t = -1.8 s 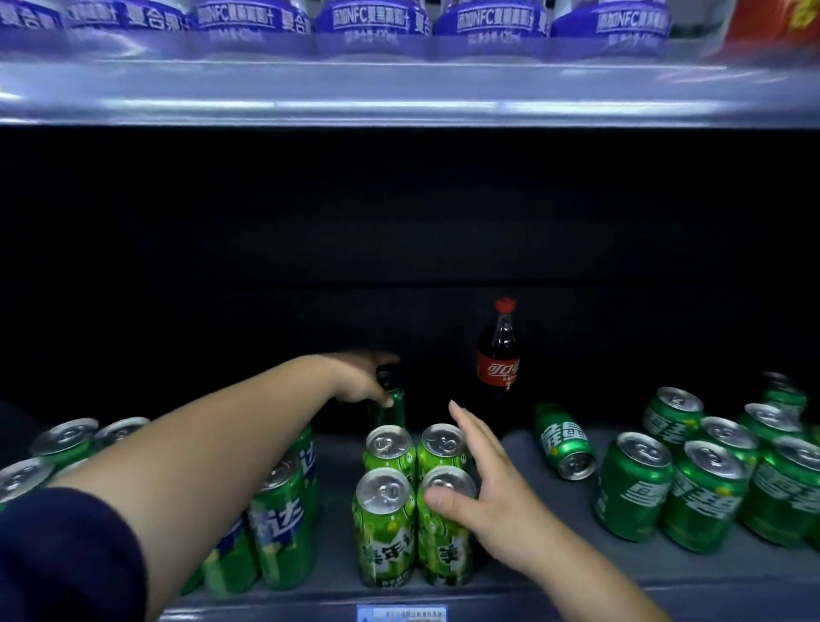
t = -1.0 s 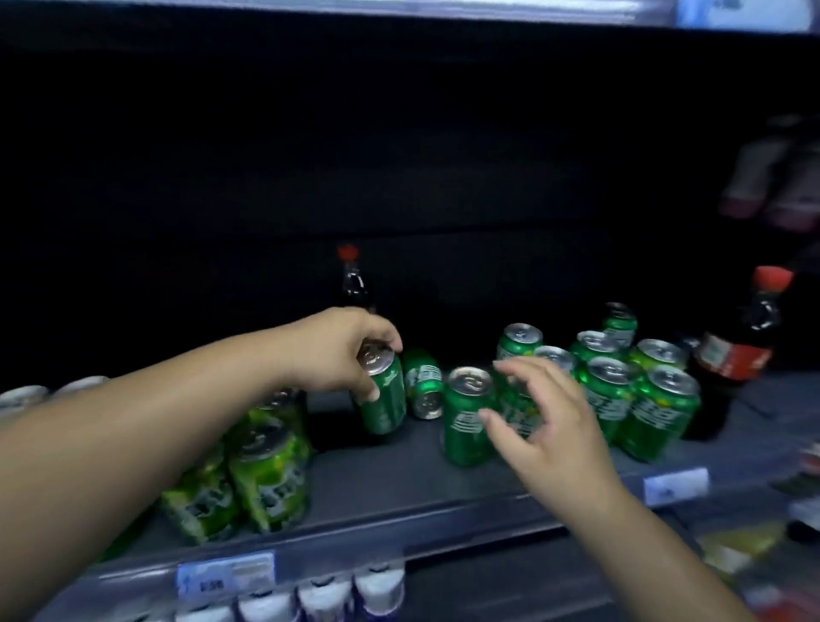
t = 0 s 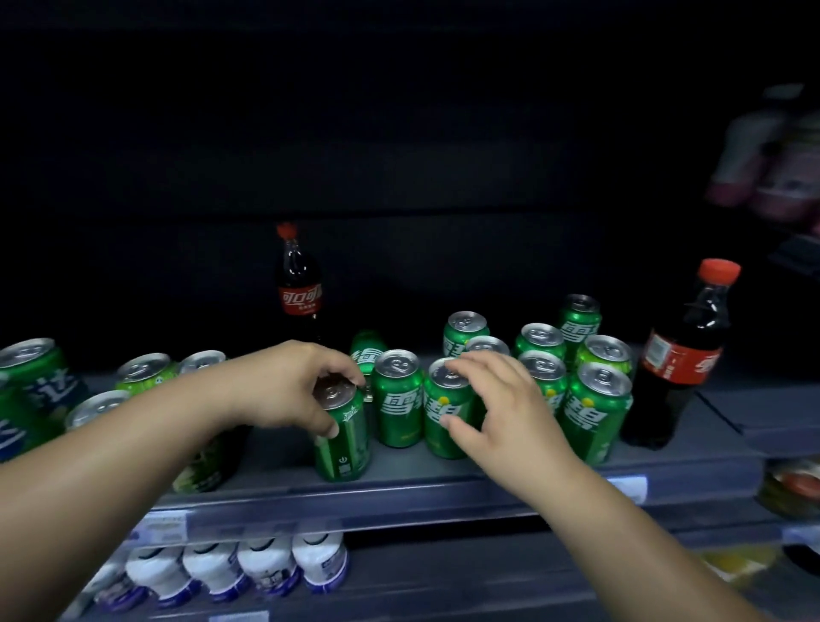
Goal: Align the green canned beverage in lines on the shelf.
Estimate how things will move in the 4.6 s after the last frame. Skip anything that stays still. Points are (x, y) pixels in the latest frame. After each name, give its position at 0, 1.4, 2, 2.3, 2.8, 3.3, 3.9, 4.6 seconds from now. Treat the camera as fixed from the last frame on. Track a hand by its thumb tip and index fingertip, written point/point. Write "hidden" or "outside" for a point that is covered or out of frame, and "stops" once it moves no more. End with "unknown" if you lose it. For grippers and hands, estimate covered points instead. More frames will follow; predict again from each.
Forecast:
green Sprite can: (341, 431) (363, 426) (355, 430) (354, 431) (356, 434) stops
green Sprite can: (397, 398) (428, 417) (418, 424) (416, 425) (418, 424) (419, 425) stops
green Sprite can: (465, 333) (465, 333) (465, 333) (465, 333) (465, 333) (465, 333) (465, 333) (445, 351)
left hand: (335, 434)/(367, 381) (363, 423)/(376, 370) (367, 435)/(361, 387) (369, 416)/(364, 387) (375, 382)/(348, 384) (388, 356)/(361, 362) (375, 363)/(372, 309) (381, 351)/(384, 322)
right hand: (441, 415)/(445, 362) (424, 423)/(423, 380) (425, 427)/(418, 384) (425, 427)/(420, 385) (425, 426)/(418, 384) (421, 425)/(420, 383) (423, 416)/(414, 366) (436, 347)/(438, 312)

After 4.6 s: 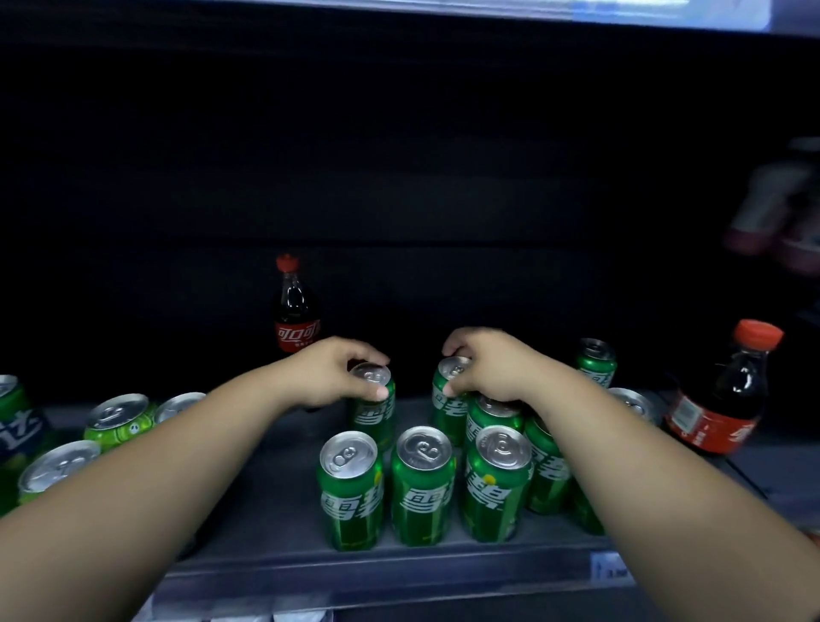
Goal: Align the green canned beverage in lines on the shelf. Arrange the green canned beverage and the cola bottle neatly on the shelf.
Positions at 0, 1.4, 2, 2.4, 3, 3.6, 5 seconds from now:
green Sprite can: (372, 401) (368, 425) hidden hidden hidden hidden (371, 417)
green Sprite can: (451, 398) (417, 412) stops
green Sprite can: (547, 466) (547, 466) (569, 481) (559, 473) (551, 489) (544, 491) (544, 491)
green Sprite can: (555, 392) (555, 392) (555, 392) (555, 392) (555, 392) (556, 399) (524, 412)
left hand: (382, 397)/(386, 363) (395, 405)/(405, 381) (492, 492)/(526, 438) (504, 490)/(487, 444) (499, 483)/(489, 444) (506, 426)/(520, 387) (483, 404)/(494, 393)
right hand: (442, 394)/(444, 353) (481, 406)/(466, 378) (564, 472)/(540, 424) (544, 457)/(564, 425) (549, 485)/(532, 422) (570, 412)/(560, 387) (530, 409)/(511, 382)

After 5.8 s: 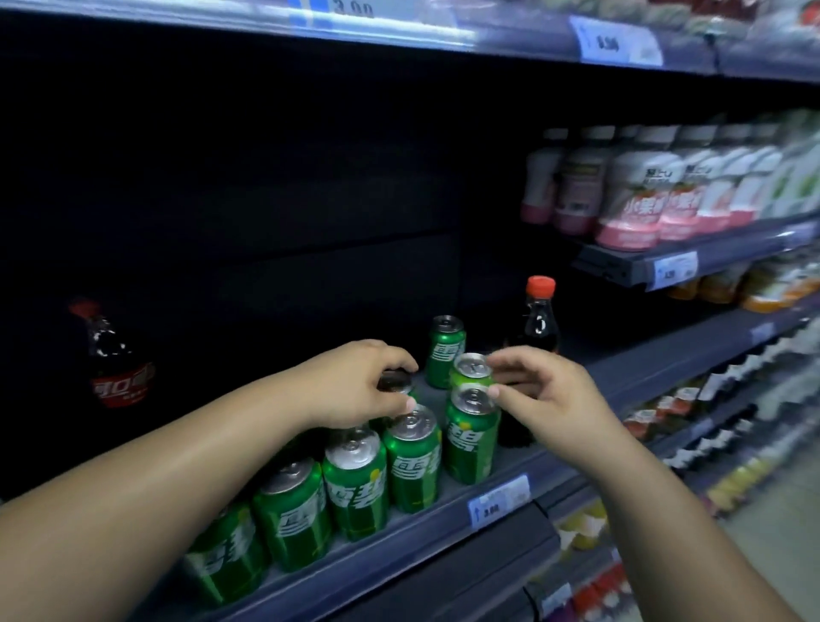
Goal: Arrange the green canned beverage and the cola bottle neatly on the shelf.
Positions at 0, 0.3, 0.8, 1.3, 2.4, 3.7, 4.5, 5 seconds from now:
lime-green Mirinda can: (471, 373) (471, 373) (471, 373) (471, 373) (420, 394) (82, 552) (50, 598) (45, 612)
Coca-Cola bottle with red cap: (530, 359) (530, 359) (523, 351) (513, 323) stops
left hand: (417, 402)/(421, 364) (467, 416)/(470, 363) (499, 428)/(480, 385) (503, 447)/(475, 400) (470, 461)/(406, 383) outside outside outside
right hand: (488, 392)/(481, 369) (539, 394)/(568, 353) (520, 393)/(529, 332) (526, 381)/(546, 325) (456, 431)/(440, 316) (63, 602)/(100, 495) outside/(84, 537) outside/(102, 550)

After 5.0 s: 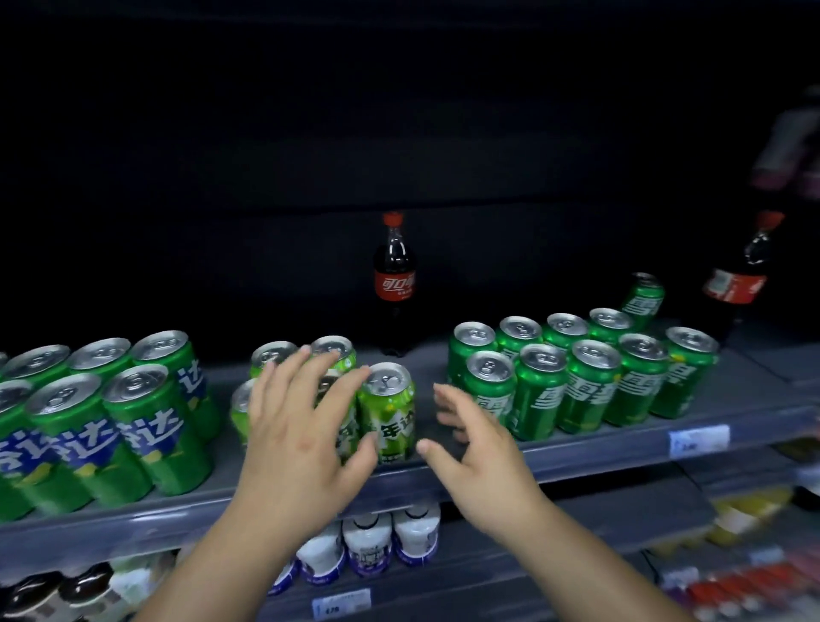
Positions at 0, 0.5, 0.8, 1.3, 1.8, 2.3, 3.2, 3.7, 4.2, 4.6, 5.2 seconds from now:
green Sprite can: (683, 372) (683, 372) (683, 372) (697, 368) (700, 370) (705, 367) (705, 367) (705, 367) (676, 374) (681, 372) (699, 369)
green Sprite can: (643, 301) (643, 301) (643, 301) (643, 301) (643, 301) (643, 304) (627, 327) (636, 325) (628, 326) (646, 322) (646, 323)
left hand: (373, 436)/(363, 373) (602, 427)/(590, 370) (681, 390)/(655, 342) (648, 394)/(648, 351) (658, 399)/(650, 348) (727, 375)/(693, 325) (709, 373)/(643, 315) (709, 382)/(631, 313) (698, 395)/(618, 330) (684, 403)/(618, 317) (630, 397)/(554, 315)
right hand: (420, 438)/(433, 378) (662, 417)/(674, 384) (726, 392)/(753, 355) (699, 383)/(684, 337) (695, 389)/(679, 338) (648, 321)/(667, 284) (658, 314)/(647, 312) (683, 319)/(645, 308) (672, 328)/(644, 308) (689, 379)/(670, 312) (726, 361)/(682, 281)

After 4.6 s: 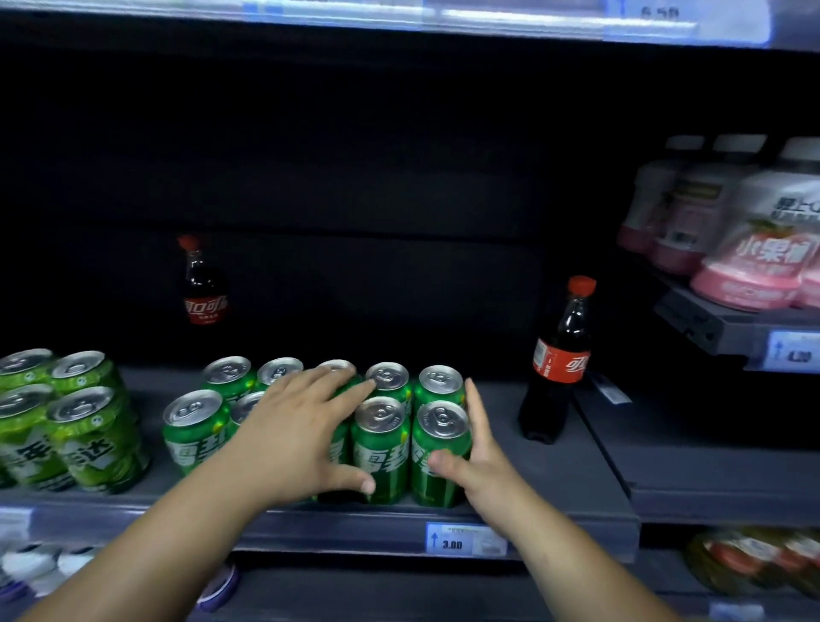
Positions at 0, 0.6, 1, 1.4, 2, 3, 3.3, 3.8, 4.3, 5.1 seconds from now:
Coca-Cola bottle with red cap: (204, 305) (204, 305) (204, 305) (206, 299) (272, 264) (673, 435) (640, 411) (599, 400) (590, 396) (587, 401)
Coca-Cola bottle with red cap: (560, 359) (560, 359) (560, 359) (560, 359) (560, 359) (553, 362) (542, 389) (544, 396) (537, 394) (536, 402)
left hand: (380, 492)/(376, 377) (305, 473)/(295, 364) (199, 363)/(195, 308) (222, 303)/(203, 275) (269, 285)/(271, 177) (577, 405)/(551, 376) (569, 438)/(550, 406) (564, 447)/(548, 405) (566, 465)/(533, 411) (557, 478)/(536, 427)
right hand: (413, 463)/(458, 380) (397, 451)/(438, 347) (227, 393)/(266, 307) (167, 373)/(220, 301) (258, 321)/(310, 260) (654, 484)/(689, 426) (620, 449)/(651, 402) (575, 466)/(601, 403) (567, 472)/(594, 418) (565, 477)/(596, 437)

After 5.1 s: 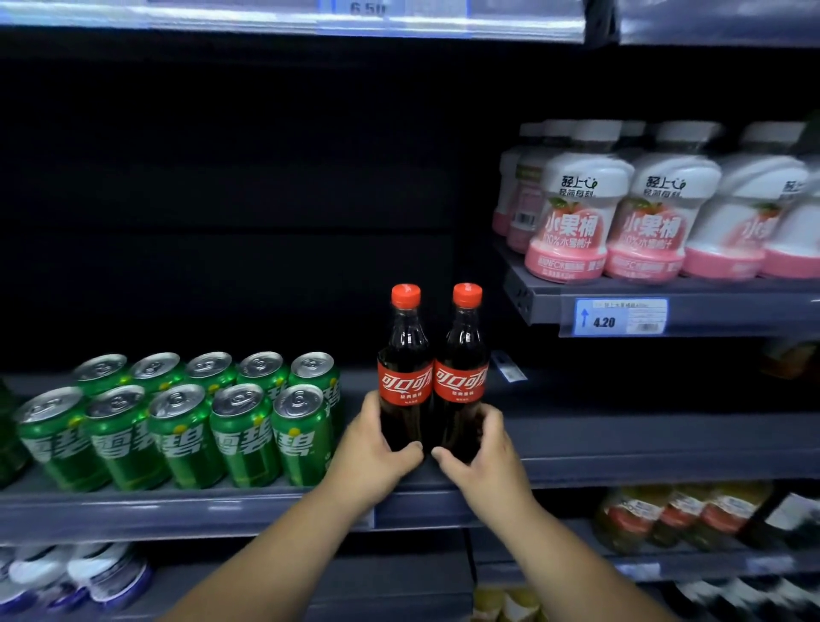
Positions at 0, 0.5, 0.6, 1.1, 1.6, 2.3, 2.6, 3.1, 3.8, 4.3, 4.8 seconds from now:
green Sprite can: (302, 435) (302, 435) (302, 435) (295, 433) (292, 435) (233, 422) stops
green Sprite can: (314, 377) (314, 377) (314, 377) (311, 371) (302, 373) (291, 372) stops
left hand: (419, 451)/(402, 404) (389, 468)/(357, 391) (328, 466)/(320, 402) (249, 452)/(276, 341) (246, 463)/(278, 354) (166, 448)/(209, 334) (136, 459)/(186, 350) (83, 457)/(146, 344) (93, 459)/(161, 359) (97, 450)/(149, 347) (57, 459)/(89, 360)
right hand: (433, 450)/(467, 412) (441, 462)/(483, 412) (395, 483)/(422, 419) (247, 471)/(340, 353) (244, 480)/(322, 372) (178, 453)/(231, 321) (145, 455)/(197, 332) (90, 455)/(151, 330) (93, 461)/(153, 354) (100, 458)/(160, 343) (91, 476)/(167, 359)

